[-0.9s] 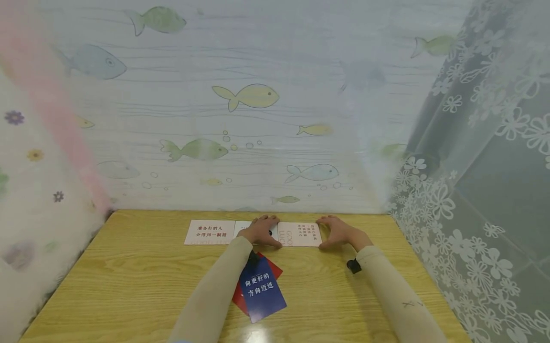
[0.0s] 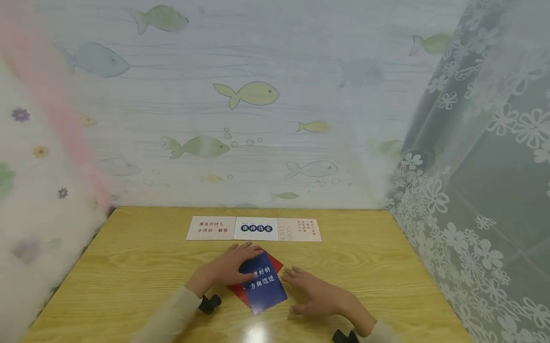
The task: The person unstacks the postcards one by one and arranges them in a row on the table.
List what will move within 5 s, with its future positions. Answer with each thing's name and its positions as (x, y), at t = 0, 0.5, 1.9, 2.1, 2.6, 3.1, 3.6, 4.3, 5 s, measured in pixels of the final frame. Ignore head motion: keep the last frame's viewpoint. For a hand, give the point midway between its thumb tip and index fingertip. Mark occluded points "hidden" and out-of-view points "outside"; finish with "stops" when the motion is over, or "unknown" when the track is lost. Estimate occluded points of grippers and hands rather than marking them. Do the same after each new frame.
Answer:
red postcard with white text: (255, 275) (253, 283) (254, 294) stops
left hand: (257, 263) (249, 289) (242, 284) stops
right hand: (282, 292) (273, 316) (283, 284) stops

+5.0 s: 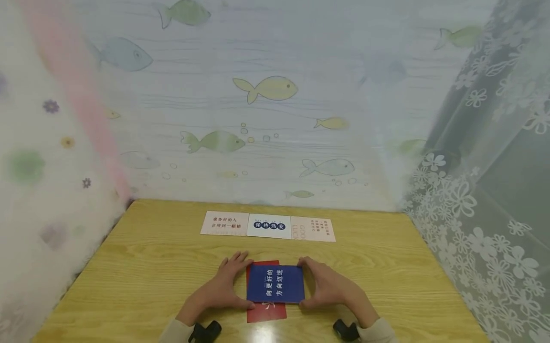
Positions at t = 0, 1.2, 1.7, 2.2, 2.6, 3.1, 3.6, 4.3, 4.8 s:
blue postcard with white text: (276, 284) (274, 283) (273, 280) (271, 275) (263, 267) (251, 257) (235, 249) (214, 238) (199, 225)
left hand: (253, 281) (251, 283) (250, 279) (247, 275) (238, 267) (225, 257) (210, 252) (190, 239) (177, 225)
right hand: (295, 284) (295, 283) (295, 281) (294, 274) (286, 265) (273, 257) (257, 248) (234, 236) (219, 225)

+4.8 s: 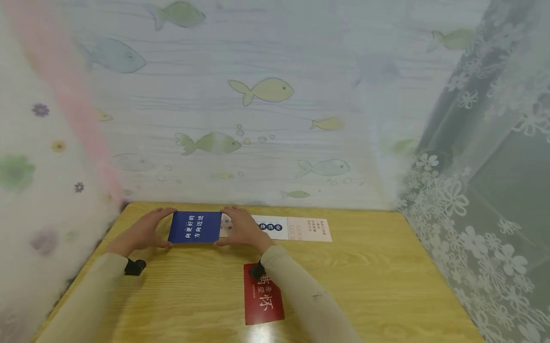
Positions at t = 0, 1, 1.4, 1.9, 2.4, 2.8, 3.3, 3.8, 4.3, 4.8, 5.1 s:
blue postcard with white text: (195, 227) (176, 222) stops
red postcard with white text: (263, 293) (263, 293) (263, 293) (263, 293) (263, 293) (263, 293) (263, 293) (263, 293) (263, 293) (270, 296) (277, 298)
left hand: (173, 227) (154, 225) (155, 225) (154, 224) (155, 224) (155, 223) (155, 224) (164, 224) (204, 262) (262, 321) (272, 332)
right hand: (215, 227) (194, 222) (194, 222) unknown

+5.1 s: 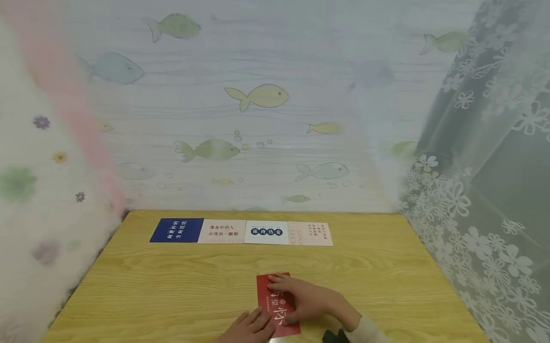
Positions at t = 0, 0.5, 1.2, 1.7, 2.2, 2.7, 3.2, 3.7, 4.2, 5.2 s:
left hand: (274, 340) (274, 324) (265, 331) (255, 299) (253, 299) (255, 300) (254, 302) (256, 300) (255, 298) (256, 294)
right hand: (272, 302) (281, 299) (284, 312) (299, 297) (302, 297) (301, 297) (301, 297) (300, 299) (301, 299) (307, 296)

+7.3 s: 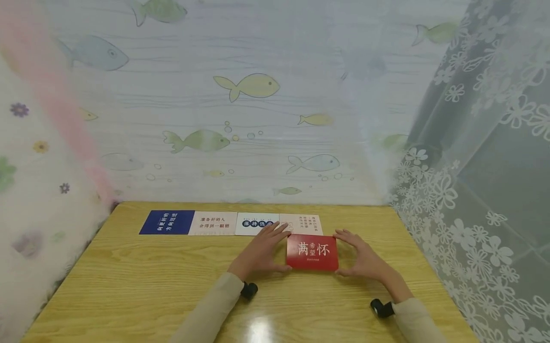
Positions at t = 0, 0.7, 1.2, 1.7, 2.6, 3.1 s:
red postcard with white text: (312, 252) (328, 238) (333, 232) (337, 231) (342, 227) (342, 226)
left hand: (289, 250) (307, 235) (313, 231) (317, 230) (323, 225) (323, 226)
right hand: (332, 253) (345, 240) (350, 233) (353, 232) (358, 228) (358, 227)

